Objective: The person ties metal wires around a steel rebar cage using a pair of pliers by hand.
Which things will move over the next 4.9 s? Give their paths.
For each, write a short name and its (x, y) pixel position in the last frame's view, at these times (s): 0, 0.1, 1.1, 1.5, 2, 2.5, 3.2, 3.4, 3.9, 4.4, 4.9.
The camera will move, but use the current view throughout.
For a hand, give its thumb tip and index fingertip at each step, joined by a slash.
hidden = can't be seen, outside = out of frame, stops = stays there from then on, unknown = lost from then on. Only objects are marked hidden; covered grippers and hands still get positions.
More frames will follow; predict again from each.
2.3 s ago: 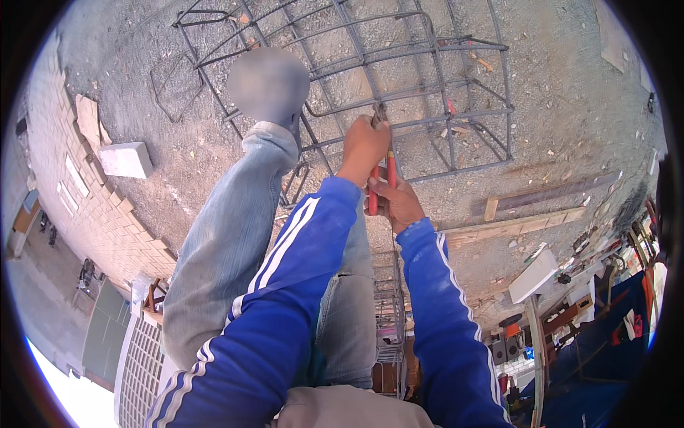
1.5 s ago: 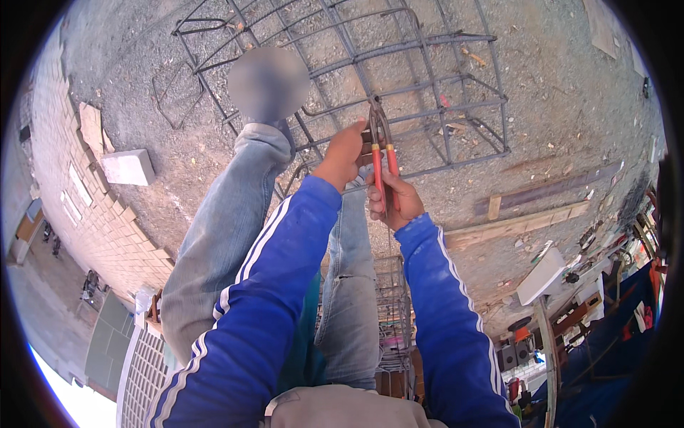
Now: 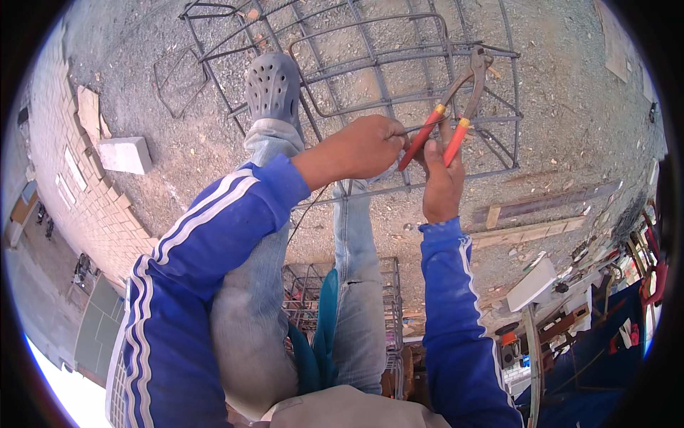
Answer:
red-handled pliers: (456, 107) (446, 109) (448, 123) (456, 93) (465, 72) (440, 115) (429, 199) (433, 192) (416, 149) (399, 142) (402, 120)
thin metal tie wire: (358, 155) (358, 154) (311, 36) (312, 39) (312, 38) (294, 37) (262, 81) (313, 52) (345, 54) (356, 43) (371, 50)
left hand: (402, 141)/(400, 142) (402, 130)/(400, 130) (315, 37)/(308, 38) (316, 42)/(307, 45) (318, 42)/(312, 37) (306, 33)/(303, 33) (192, 11)/outside outside outside/(343, 10) (354, 21)/(353, 33) (371, 27)/(368, 39)
right hand: (437, 140)/(443, 122) (429, 142)/(436, 124) (429, 133)/(425, 135) (431, 110)/(431, 113) (444, 90)/(445, 91) (422, 143)/(440, 139) (423, 224)/(432, 223) (427, 215)/(435, 215) (401, 173)/(423, 168) (390, 160)/(412, 154) (403, 120)/(429, 118)

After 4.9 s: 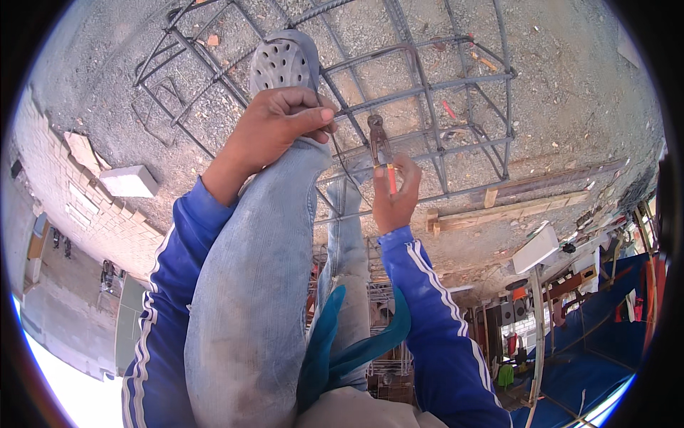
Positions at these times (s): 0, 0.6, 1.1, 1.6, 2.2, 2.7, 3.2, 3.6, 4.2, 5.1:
thin metal tie wire: (333, 137) (259, 140) (320, 176) (370, 206) (370, 190) (372, 204) (401, 248) (400, 250) (399, 156) (340, 76)
left hand: (330, 109)/(331, 115) (232, 139)/(250, 131) (314, 173)/(323, 176) (358, 186)/(363, 191) (352, 184)/(362, 191) (327, 115)/(325, 107) (317, 53)/(312, 50) (283, 90)/(284, 85) (216, 140)/(223, 123) (333, 97)/(320, 112)
right hand: (381, 168)/(409, 159) (390, 149)/(391, 133) (378, 185)/(372, 172) (380, 217)/(375, 214) (396, 181)/(393, 172) (413, 223)/(405, 208) (415, 264)/(414, 251) (414, 267)/(412, 255) (415, 185)/(412, 166) (364, 76)/(353, 72)

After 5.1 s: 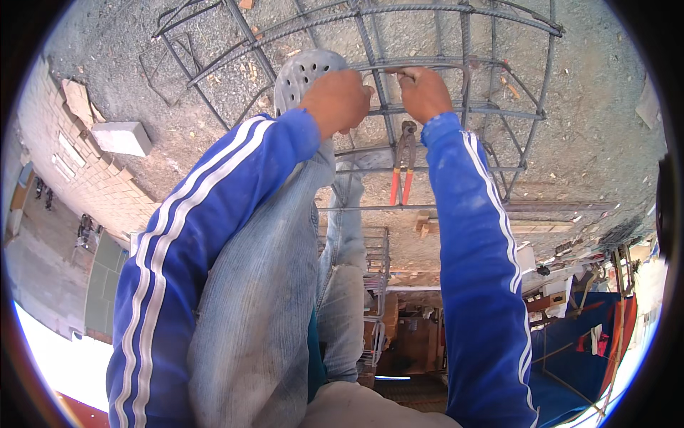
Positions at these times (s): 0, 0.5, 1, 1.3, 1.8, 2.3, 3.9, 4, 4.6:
thin metal tie wire: (379, 73) (378, 73) (368, 80) (366, 76) (368, 79) (378, 77) (367, 65) (366, 62) (373, 73)
left hand: (371, 93)/(352, 105) (367, 89)/(347, 89) (359, 100)/(354, 109) (362, 101)/(363, 92) (359, 102)/(365, 96) (361, 78)/(366, 76) (348, 64)/(348, 62) (352, 58)/(352, 55) (376, 69)/(393, 52)
right hand: (402, 78)/(391, 70) (397, 79)/(390, 71) (383, 67)/(380, 77) (380, 71)/(375, 76) (384, 72)/(380, 76) (380, 75)/(376, 79) (380, 54)/(374, 62) (379, 55)/(374, 63) (345, 103)/(345, 107)

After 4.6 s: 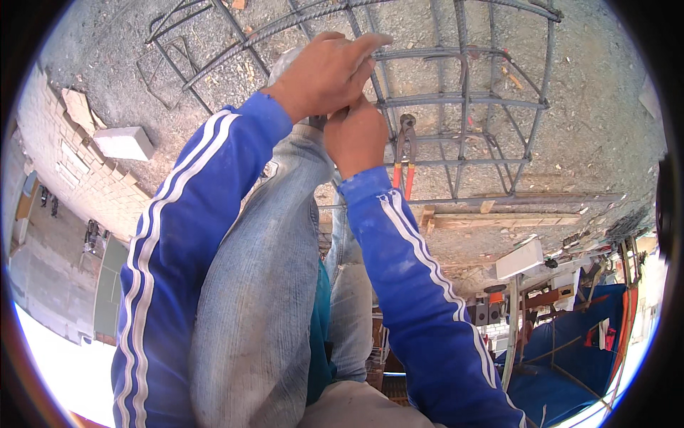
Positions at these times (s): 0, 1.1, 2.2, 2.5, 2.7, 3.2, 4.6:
red-handled pliers: (405, 158) (407, 159) (380, 135) (378, 140) (376, 140) (387, 139) (403, 131)
thin metal tie wire: (369, 66) (366, 116) (360, 147) (358, 154) (360, 159) (365, 172) (425, 209)
left hand: (371, 62)/(388, 44) (376, 96)/(358, 108) (364, 117)/(371, 110) (397, 101)/(392, 108) (400, 95)/(393, 111) (403, 98)/(391, 111) (379, 116)/(381, 90)
right hand: (341, 99)/(341, 102) (390, 170)/(416, 160) (379, 142)/(363, 144) (370, 128)/(359, 144) (363, 137)/(356, 155) (394, 165)/(376, 163) (404, 146)/(387, 160)

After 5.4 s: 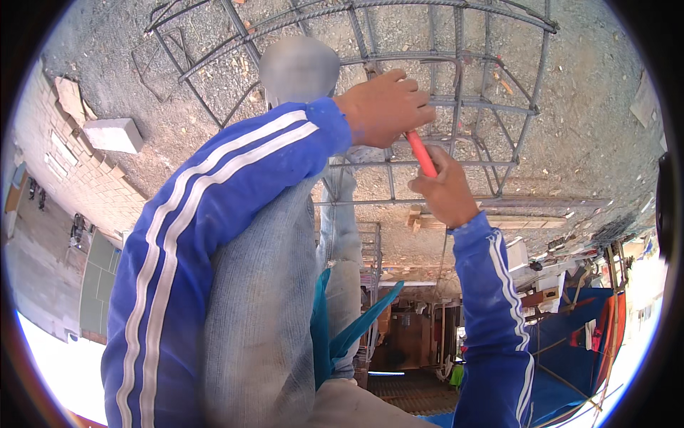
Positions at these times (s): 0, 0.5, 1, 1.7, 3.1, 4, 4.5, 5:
red-handled pliers: (413, 137) (397, 143) (422, 129) (373, 144) (363, 136) (362, 135) (370, 138) (359, 143)
thin metal tie wire: (444, 246) (425, 243) hidden hidden hidden (377, 233) (391, 255) hidden
left hand: (399, 127)/(416, 114) (394, 131)/(412, 124) (408, 124)/(424, 113) (365, 135)/(381, 131) (386, 105)/(375, 98) (391, 93)/(393, 115) (389, 98)/(381, 125) (387, 104)/(357, 116)
right hand: (419, 179)/(418, 152) (402, 177)/(377, 164) (426, 165)/(434, 144) (357, 176)/(377, 159) (355, 159)/(339, 159) (353, 158)/(337, 169) (361, 161)/(341, 170) (336, 179)/(344, 164)

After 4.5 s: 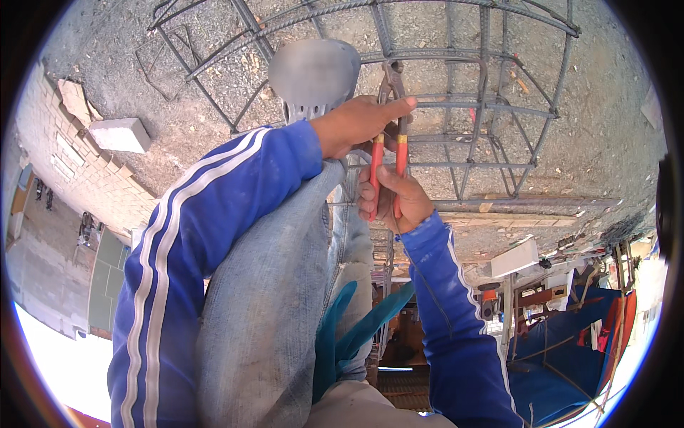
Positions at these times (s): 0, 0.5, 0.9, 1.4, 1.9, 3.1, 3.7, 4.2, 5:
red-handled pliers: (390, 140) (377, 145) (380, 143) (386, 140) (380, 139) (402, 175) (398, 341) (369, 407) (332, 419)
thin metal tie wire: (411, 262) hidden hidden hidden hidden (375, 256) (365, 352) (358, 397) (345, 401)
left hand: (409, 98)/(400, 126) (407, 105)/(374, 117) (408, 116)/(390, 118) (415, 115)/(398, 121) (410, 112)/(400, 111) (428, 162)/(404, 138) (388, 411)/(379, 398) (365, 425)/(360, 414) outside/(317, 420)
right hand: (381, 165)/(359, 175) (354, 183)/(362, 167) (362, 186)/(381, 154) (358, 174)/(360, 179) (363, 170)/(353, 167) (383, 220)/(376, 191) (376, 355)/(395, 346) (367, 394)/(383, 395) (323, 405)/(341, 395)

